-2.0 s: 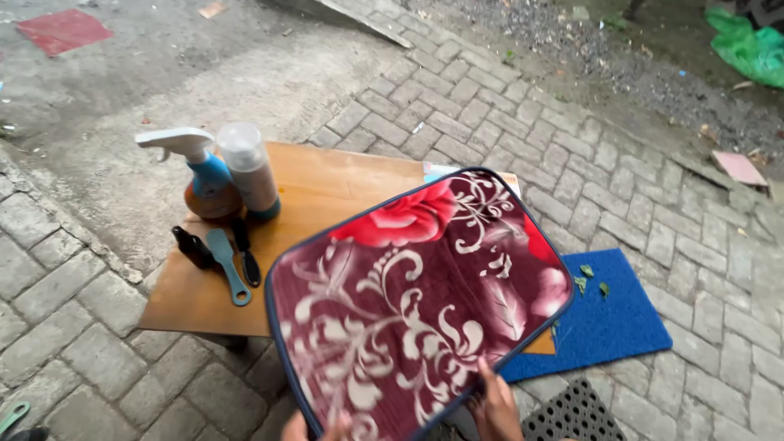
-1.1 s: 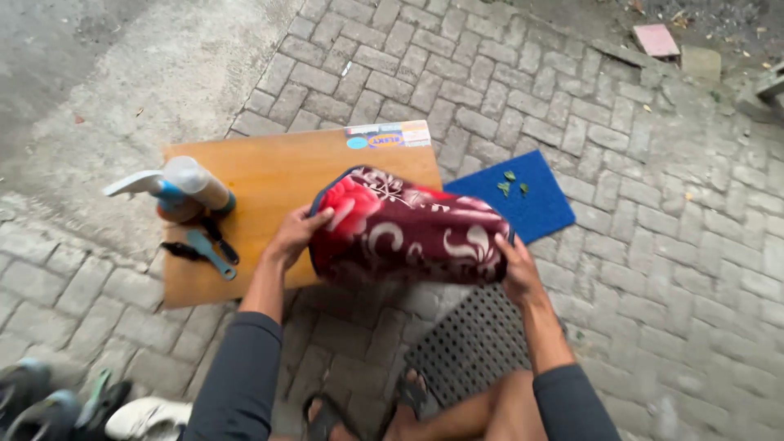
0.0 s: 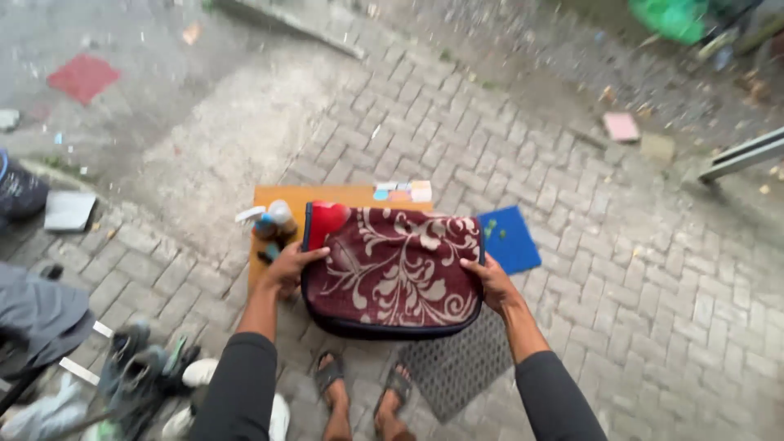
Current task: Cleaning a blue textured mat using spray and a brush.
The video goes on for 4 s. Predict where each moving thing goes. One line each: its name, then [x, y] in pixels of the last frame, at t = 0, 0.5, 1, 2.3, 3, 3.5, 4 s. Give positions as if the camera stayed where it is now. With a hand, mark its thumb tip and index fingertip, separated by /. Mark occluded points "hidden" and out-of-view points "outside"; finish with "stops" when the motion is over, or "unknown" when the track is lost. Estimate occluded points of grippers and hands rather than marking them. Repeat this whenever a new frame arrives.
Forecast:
maroon floral mat: [394, 269] [355, 263] [338, 250] [344, 265] [340, 246] [351, 251] [368, 264]
left hand: [324, 247]/[328, 237] [277, 252]/[288, 242] [270, 243]/[281, 238] [260, 223]/[299, 215] [323, 255]/[341, 255] [332, 257]/[302, 241] [341, 297]/[347, 284]
right hand: [463, 257]/[461, 242] [429, 258]/[425, 252] [403, 243]/[404, 236] [424, 242]/[424, 245] [348, 247]/[351, 240] [372, 248]/[370, 247] [397, 242]/[392, 240]

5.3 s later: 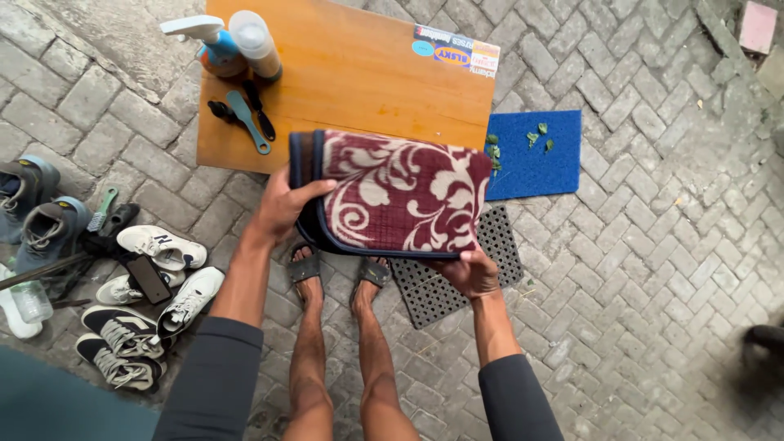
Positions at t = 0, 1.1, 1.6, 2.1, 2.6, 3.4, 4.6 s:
maroon floral mat: [392, 196] [414, 233] [393, 197] [362, 208] [175, 367] outside outside
left hand: [330, 183]/[334, 160] [383, 227]/[392, 190] [371, 197]/[355, 163] [335, 226]/[326, 177] [179, 394]/[169, 355] outside outside
right hand: [471, 252]/[452, 221] [474, 194]/[448, 177] [425, 200]/[428, 176] [422, 189]/[418, 169] [248, 327]/[233, 290] outside/[143, 428] outside/[519, 433]

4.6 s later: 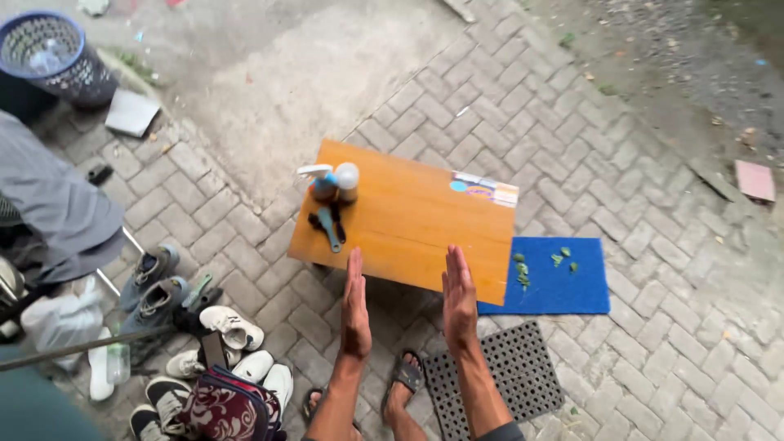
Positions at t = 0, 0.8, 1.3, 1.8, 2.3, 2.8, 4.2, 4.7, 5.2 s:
blue textured mat: [551, 276] [551, 276] [551, 276] [551, 276] [551, 276] [548, 282] [559, 320] [551, 290] [457, 230]
left hand: [352, 276]/[351, 246] [460, 257]/[468, 223] [583, 347]/[585, 323] [539, 312]/[542, 303] [491, 294]/[498, 294] [473, 296]/[470, 293] [525, 329]/[523, 330] [514, 292]/[527, 284] [407, 242]/[401, 222]
right hand: [465, 269]/[455, 244] [610, 325]/[599, 290] outside [584, 387]/[577, 371] [501, 305]/[495, 303] [496, 305]/[492, 308] [595, 362]/[618, 361] [613, 311]/[618, 302] [484, 252]/[500, 245]

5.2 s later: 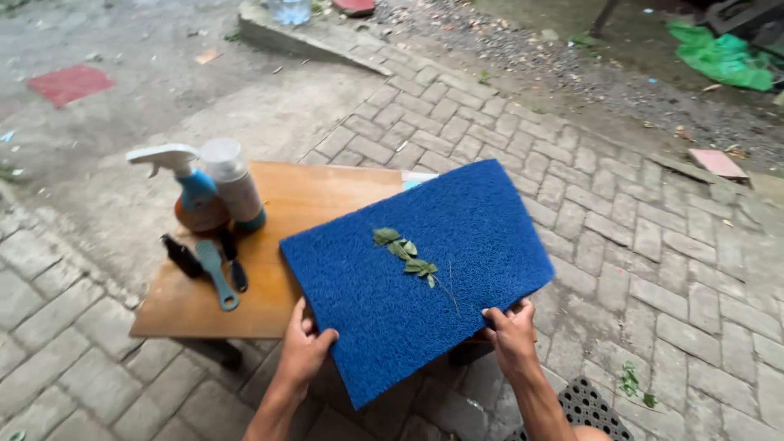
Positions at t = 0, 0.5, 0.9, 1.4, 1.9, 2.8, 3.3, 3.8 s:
blue textured mat: [416, 272] [406, 265] [415, 257] [415, 262] [419, 258] [410, 256] [412, 235] [412, 235]
left hand: [334, 330]/[318, 297] [281, 303]/[268, 281] [313, 295]/[300, 270] [351, 283]/[333, 254] [353, 283]/[333, 253] [343, 260]/[333, 230] [334, 262]/[316, 229] [323, 328]/[308, 298]
right hand: [486, 310]/[509, 291] [496, 294]/[508, 305] [475, 267]/[499, 236] [406, 277]/[410, 244] [372, 240]/[398, 208] [429, 247]/[457, 227] [448, 277]/[467, 246] [478, 321]/[489, 285]

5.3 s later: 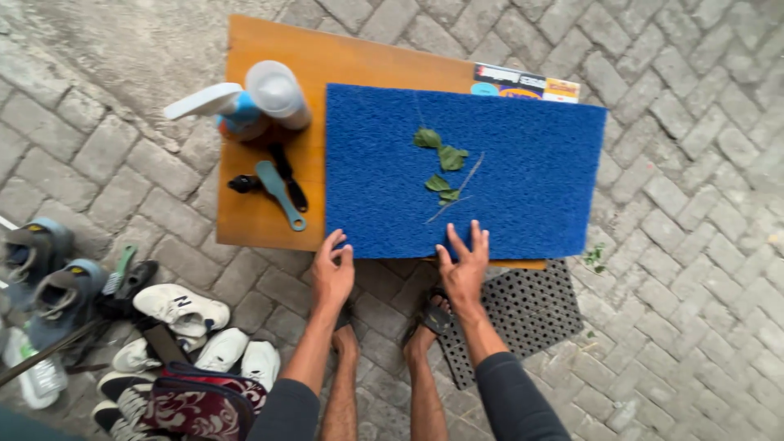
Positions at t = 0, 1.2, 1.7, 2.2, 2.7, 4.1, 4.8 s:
blue textured mat: [459, 175] [449, 185] [464, 195] [429, 192] [462, 188] [468, 175] [468, 175]
green leaf: [451, 158] [451, 158] [451, 158] [451, 158] [451, 158] [451, 158] [473, 165]
left hand: [346, 245]/[340, 232] [387, 283]/[378, 240] [380, 286]/[372, 245] [446, 250]/[430, 216] [525, 213]/[527, 175] [451, 225]/[428, 188] [391, 232]/[363, 196]
right hand: [436, 250]/[450, 225] [567, 260]/[558, 262] [596, 277]/[600, 259] [579, 232]/[589, 236] [599, 190]/[590, 190] [504, 220]/[514, 189] [484, 170]/[495, 153]

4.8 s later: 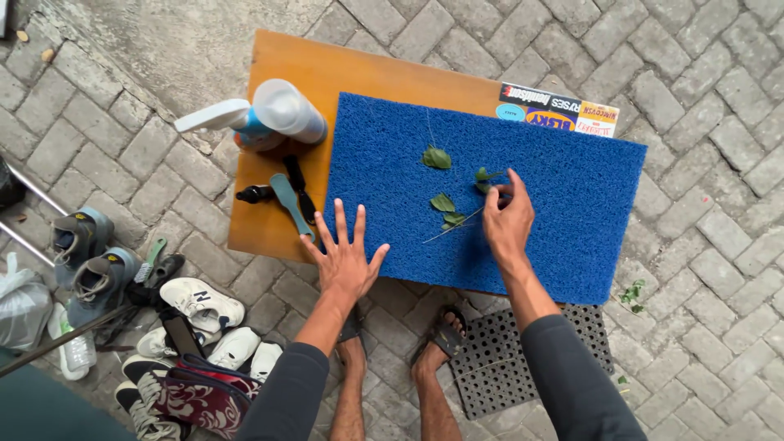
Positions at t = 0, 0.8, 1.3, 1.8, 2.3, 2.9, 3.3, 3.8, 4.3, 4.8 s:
teal scrub brush: [290, 203] [290, 203] [281, 197] [272, 221] [299, 231] [299, 265] [227, 222] [131, 198] stops
black brush: [300, 189] [300, 189] [294, 168] [294, 173] [372, 230] [400, 243] [296, 207] [262, 201] [262, 201] hidden
small dark spray bottle: [256, 194] [256, 194] [256, 194] [256, 194] [256, 194] [256, 194] [256, 194] [256, 194] [249, 179] [269, 198]
white spray can with clear cap: [290, 113] [290, 113] [290, 113] [290, 113] [290, 113] [290, 113] [290, 113] [290, 113] [314, 114] [305, 180]
green leaf: [484, 181] [479, 154] stops
left hand: [386, 246]/[360, 206] [307, 247]/[302, 226] [295, 219]/[288, 218] [279, 248]/[279, 241] [324, 254]/[334, 242] [349, 265]/[358, 252] [293, 235]/[292, 227] [259, 213]/[245, 210] [248, 186]/[240, 173] [243, 200]/[269, 184]
right hand: [492, 190]/[506, 172] [342, 259]/[343, 230] [285, 177]/[308, 173] [289, 187]/[303, 183] [376, 241]/[378, 227] [396, 260]/[403, 237] [306, 220]/[314, 209] [287, 180]/[313, 164] [283, 136]/[312, 106] [314, 173]/[294, 174]

